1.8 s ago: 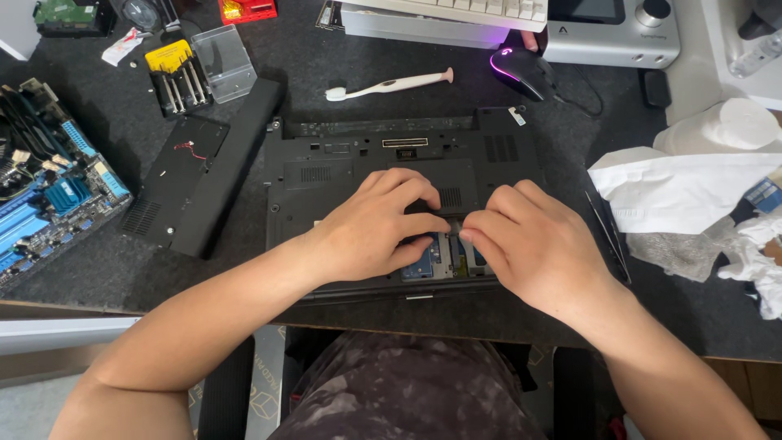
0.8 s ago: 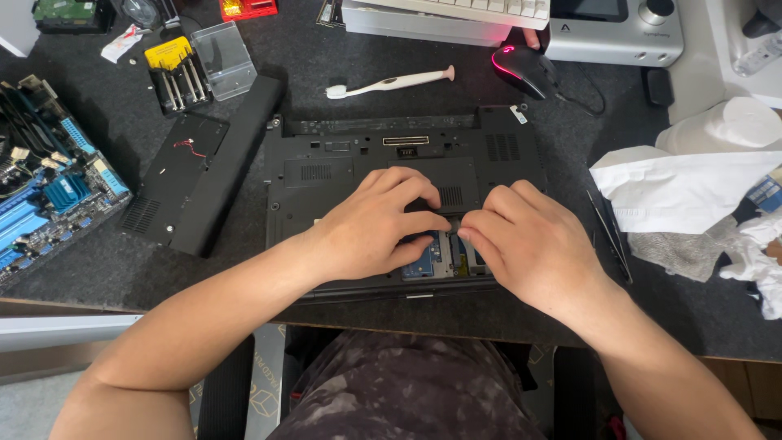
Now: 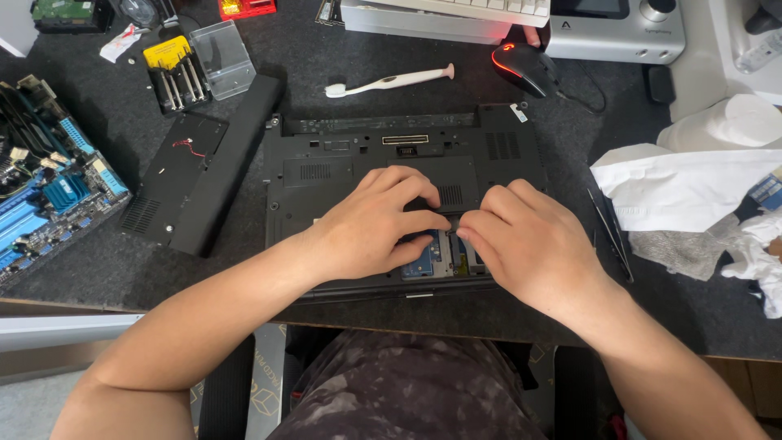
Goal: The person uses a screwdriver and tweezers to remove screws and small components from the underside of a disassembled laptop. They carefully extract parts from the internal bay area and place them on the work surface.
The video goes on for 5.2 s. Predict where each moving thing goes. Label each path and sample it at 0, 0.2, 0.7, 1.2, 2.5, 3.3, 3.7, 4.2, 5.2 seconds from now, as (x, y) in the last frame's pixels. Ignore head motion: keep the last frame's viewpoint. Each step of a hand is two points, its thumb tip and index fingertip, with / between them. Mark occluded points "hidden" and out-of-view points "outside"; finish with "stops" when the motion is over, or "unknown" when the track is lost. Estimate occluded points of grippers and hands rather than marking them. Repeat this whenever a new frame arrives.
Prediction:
right hand: (469, 229)/(470, 230) (472, 228)/(470, 232) (471, 228)/(471, 235) (445, 229)/(462, 228) (456, 232)/(455, 237) (449, 230)/(470, 229) (454, 229)/(470, 230) (448, 230)/(465, 231) (448, 233)/(454, 226)

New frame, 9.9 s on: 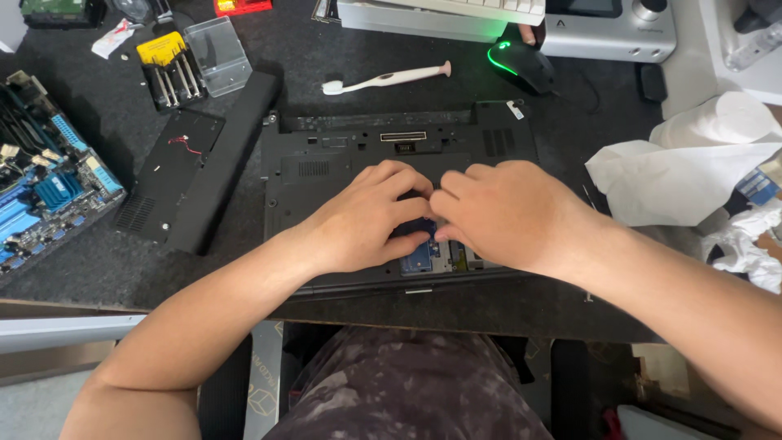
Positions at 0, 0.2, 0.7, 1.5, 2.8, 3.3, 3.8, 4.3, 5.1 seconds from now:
small silver precision screwdriver: hidden hidden hidden hidden (496, 203) (484, 208) (479, 212) hidden hidden
left hand: (422, 238)/(424, 223) (421, 237)/(423, 222) (423, 236)/(425, 221) (423, 238)/(425, 223) (434, 236)/(453, 226) (430, 200)/(441, 212) (427, 183)/(436, 188) stops
right hand: (439, 231)/(456, 218) (443, 226)/(458, 219) (446, 222)/(460, 220) (440, 224)/(454, 215) (477, 208)/(496, 215) (472, 212)/(474, 212) (466, 211)/(473, 218) (456, 224)/(469, 226) (455, 213)/(480, 225)

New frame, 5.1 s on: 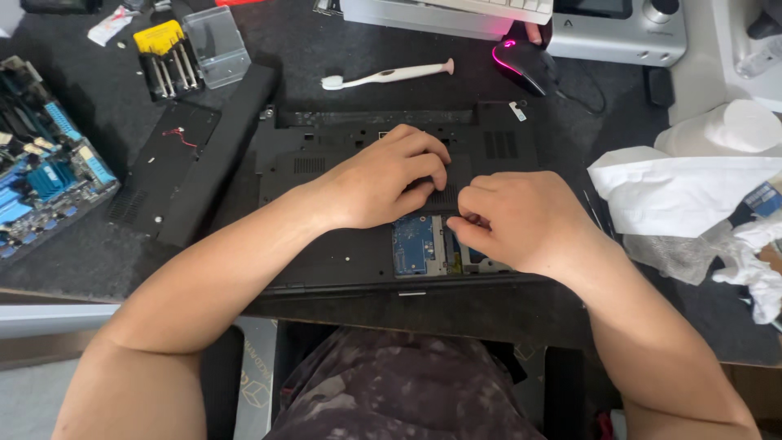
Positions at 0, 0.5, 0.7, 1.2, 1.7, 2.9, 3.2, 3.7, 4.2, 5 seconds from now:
left hand: (429, 187)/(435, 188) (430, 188)/(437, 190) (430, 190)/(438, 191) (430, 189)/(435, 189) (432, 193)/(435, 194) (441, 222)/(435, 189) stops
right hand: (454, 218)/(478, 231) (450, 218)/(469, 233) (444, 219)/(457, 230) (440, 226)/(452, 222) (436, 230)/(464, 221) (434, 235)/(453, 229) (436, 228)/(472, 228) (436, 235)/(453, 228) (437, 236)/(438, 224) (429, 233)/(457, 220)

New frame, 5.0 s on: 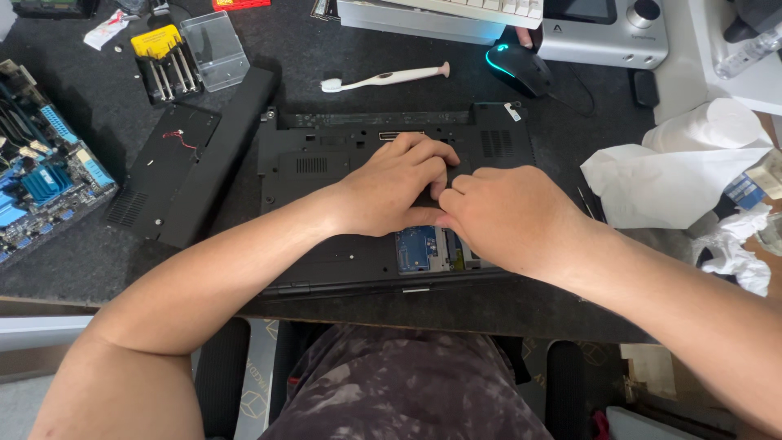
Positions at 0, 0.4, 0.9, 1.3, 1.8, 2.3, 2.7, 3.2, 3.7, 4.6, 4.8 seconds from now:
small silver precision screwdriver: hidden hidden (477, 204) (496, 200) (501, 200) (516, 198) (543, 189) (606, 231) (575, 245) stops
metal tweezers: (588, 204) (588, 204) (588, 204) (588, 204) (588, 204) (588, 204) (588, 204) (588, 204) (643, 208) (535, 227) (530, 227)
left hand: (447, 222)/(432, 198) (450, 223)/(433, 200) (448, 220)/(433, 198) (446, 217)/(433, 200) (440, 225)/(435, 201) (443, 217)/(448, 213) (438, 227)/(443, 226) (416, 211)/(418, 199) (417, 202)/(418, 193) (421, 197)/(424, 186) (421, 197)/(424, 186)
right hand: (433, 228)/(460, 215) (435, 227)/(463, 220) (466, 211)/(469, 217) (471, 214)/(467, 214) (471, 213)/(467, 215) (477, 205)/(474, 206) (484, 199)/(482, 200) (571, 245)/(579, 247) (613, 231)/(626, 222) (503, 233)/(501, 227) (502, 233)/(500, 230)

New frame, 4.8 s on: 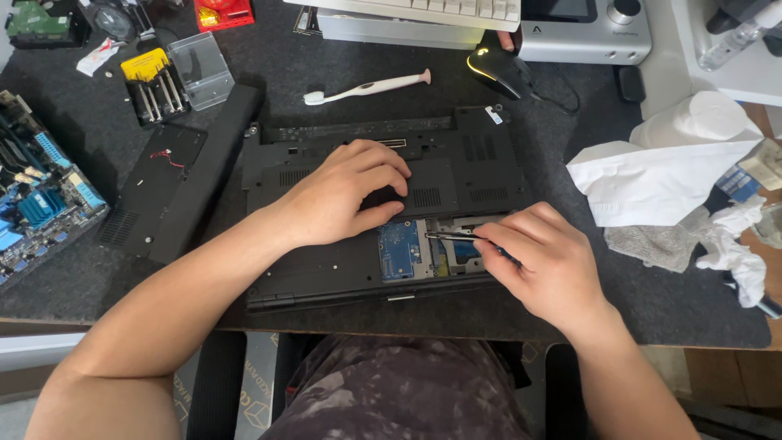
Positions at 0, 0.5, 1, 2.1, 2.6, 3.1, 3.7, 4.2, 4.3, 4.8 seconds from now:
small silver precision screwdriver: (541, 255) (541, 255) (541, 255) (541, 255) (541, 255) (541, 255) (541, 255) (541, 255) (541, 255) (544, 306)
metal tweezers: (477, 240) (474, 242) (473, 241) (472, 275) (472, 275) (580, 229) (593, 244) stops
larger silver precision screwdriver: (560, 242) (560, 242) (560, 242) (560, 242) (560, 242) (560, 242) (573, 257) (569, 244) (566, 259) (566, 259)
right hand: (481, 239)/(479, 236) (482, 243)/(478, 240) (483, 242)/(479, 240) (486, 275)/(484, 280) (488, 282)/(489, 281) (600, 244)/(610, 236) (573, 275)/(582, 276) (561, 278)/(562, 273) (554, 279)/(552, 262) (554, 336)/(546, 307)

